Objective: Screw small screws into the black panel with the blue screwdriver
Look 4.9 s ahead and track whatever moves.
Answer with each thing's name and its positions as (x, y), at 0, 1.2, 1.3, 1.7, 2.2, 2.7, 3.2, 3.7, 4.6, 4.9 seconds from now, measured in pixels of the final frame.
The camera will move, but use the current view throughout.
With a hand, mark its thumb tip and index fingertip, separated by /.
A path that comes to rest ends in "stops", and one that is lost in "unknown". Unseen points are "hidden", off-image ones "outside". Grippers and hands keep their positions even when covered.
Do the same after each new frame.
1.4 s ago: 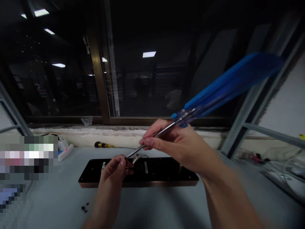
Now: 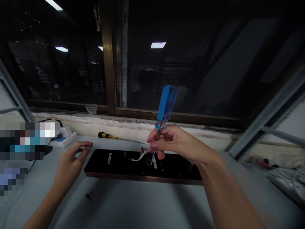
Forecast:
blue-handled screwdriver: (160, 125) (163, 125) (164, 125) (162, 127) (161, 126) (161, 122) (186, 113) (236, 104) (281, 95) (274, 95)
small black screw: hidden hidden hidden hidden hidden hidden hidden (135, 162) (155, 142) (153, 141)
right hand: (149, 146)/(147, 142) (144, 137)/(160, 144) (145, 134)/(163, 146) (141, 139)/(143, 146) (149, 146)/(153, 148) (145, 140)/(155, 145) (155, 134)/(162, 137) (190, 119)/(188, 128) (206, 110)/(206, 118) (204, 111)/(203, 118)

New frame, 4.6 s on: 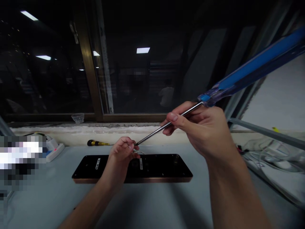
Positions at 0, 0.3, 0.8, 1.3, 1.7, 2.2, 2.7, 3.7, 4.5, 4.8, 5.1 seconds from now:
blue-handled screwdriver: (207, 100) (203, 100) (199, 104) (180, 108) (156, 126) (153, 129) (151, 128) (155, 130) (152, 130) (153, 128) (164, 120)
small black screw: (135, 145) (134, 144) (133, 145) (141, 155) (147, 170) hidden hidden hidden hidden hidden hidden
left hand: (136, 143)/(132, 143) (134, 144)/(132, 142) (134, 145)/(130, 144) (138, 150)/(140, 150) (136, 155)/(142, 156) (152, 169)/(152, 165) (142, 165)/(153, 164) (80, 217)/(88, 214) (83, 207)/(84, 218) (84, 211)/(87, 216) (87, 206)/(86, 214)
right hand: (165, 114)/(167, 120) (163, 115)/(165, 121) (158, 121)/(162, 125) (152, 128)/(157, 135) (145, 141)/(147, 146) (138, 146)/(152, 147) (141, 146)/(151, 148) (141, 142)/(155, 145) (145, 145)/(150, 148) (145, 145)/(150, 150) (147, 141)/(152, 142)

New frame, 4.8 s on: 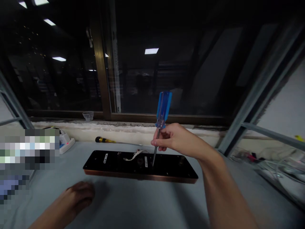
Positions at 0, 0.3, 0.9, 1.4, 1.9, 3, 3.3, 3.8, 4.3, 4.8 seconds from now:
blue-handled screwdriver: (160, 127) (171, 120) (229, 99) (240, 98) (233, 102) (166, 120) (160, 122) (155, 124) stops
small black screw: hidden hidden hidden (133, 128) (131, 126) (151, 155) hidden hidden hidden hidden
left hand: (93, 198)/(95, 203) (95, 195)/(94, 202) (136, 134)/(132, 135) (135, 132)/(128, 128) (133, 126)/(128, 126) (139, 137)/(142, 138) (138, 136)/(142, 138) (136, 135)/(139, 137) (134, 134)/(137, 136) (135, 134)/(137, 136)
right hand: (151, 143)/(156, 148) (154, 138)/(159, 140) (184, 113)/(190, 115) (194, 103)/(197, 108) (181, 109)/(188, 112) (152, 132)/(157, 135) (150, 134)/(154, 137) (143, 134)/(148, 137) (150, 133)/(150, 137) (148, 133)/(157, 137)

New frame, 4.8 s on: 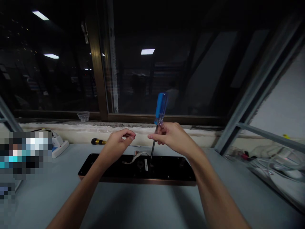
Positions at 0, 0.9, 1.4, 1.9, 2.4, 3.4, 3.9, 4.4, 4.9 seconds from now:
blue-handled screwdriver: (158, 125) (156, 123) (172, 115) (177, 112) (251, 99) (232, 106) (224, 102) (184, 116) (175, 122)
small black screw: hidden hidden hidden hidden hidden (131, 131) (137, 135) (160, 153) (160, 158)
left hand: (134, 136)/(136, 138) (79, 204)/(82, 197) (82, 205)/(84, 212) (99, 177)/(98, 178) (131, 117)/(128, 120) (133, 129)/(129, 130) (138, 135)/(135, 135) (140, 145)/(142, 142) (138, 144)/(141, 143)
right hand: (148, 135)/(158, 139) (149, 134)/(151, 137) (159, 127)/(162, 130) (159, 126)/(162, 129) (207, 96)/(206, 103) (183, 116)/(182, 115) (183, 114)/(182, 116) (167, 127)/(171, 130) (162, 132)/(167, 135)

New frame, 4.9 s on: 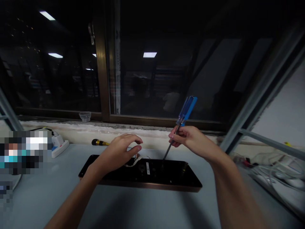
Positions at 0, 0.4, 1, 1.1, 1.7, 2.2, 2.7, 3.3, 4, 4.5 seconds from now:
blue-handled screwdriver: (179, 126) (174, 128) (168, 127) (169, 126) (174, 127) (170, 127) (170, 127) (205, 111) (249, 108) (261, 105)
left hand: (141, 146)/(143, 146) (141, 147)/(144, 147) (141, 147)/(143, 148) (141, 147)/(143, 148) (133, 162)/(133, 163) (133, 163)/(133, 163) (133, 164)/(133, 162) unknown
right hand: (166, 135)/(170, 138) (160, 134)/(171, 141) (158, 138)/(164, 139) (160, 136)/(163, 138) (162, 136)/(170, 139) (161, 138)/(163, 139) (160, 137)/(166, 139) (180, 121)/(182, 122) (204, 115)/(203, 116) (208, 113)/(207, 114)

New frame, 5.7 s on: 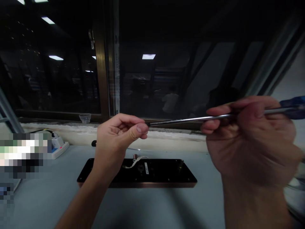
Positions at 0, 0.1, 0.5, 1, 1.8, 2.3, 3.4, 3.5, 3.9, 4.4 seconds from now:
blue-handled screwdriver: (234, 115) (232, 116) (231, 127) (234, 118) (177, 135) (178, 135) (179, 137) (176, 137) (176, 137) (172, 137)
small black screw: (147, 125) (148, 125) (143, 128) (155, 159) (169, 179) (169, 179) hidden hidden hidden hidden
left hand: (146, 124)/(141, 123) (146, 125)/(141, 125) (144, 126)/(141, 128) (153, 136)/(155, 143) (162, 172)/(170, 173) (162, 174)/(169, 174) (165, 176)/(173, 178) (168, 178)/(176, 176) (173, 175)/(176, 178) (173, 172)/(176, 174)
right hand: (240, 100)/(241, 109) (237, 101)/(237, 109) (236, 124)/(232, 120) (194, 131)/(190, 132) (166, 147)/(169, 150) (166, 148)/(170, 152) (166, 153)/(171, 155) (164, 152)/(172, 155) (168, 155)/(166, 153) (166, 154)/(163, 148)

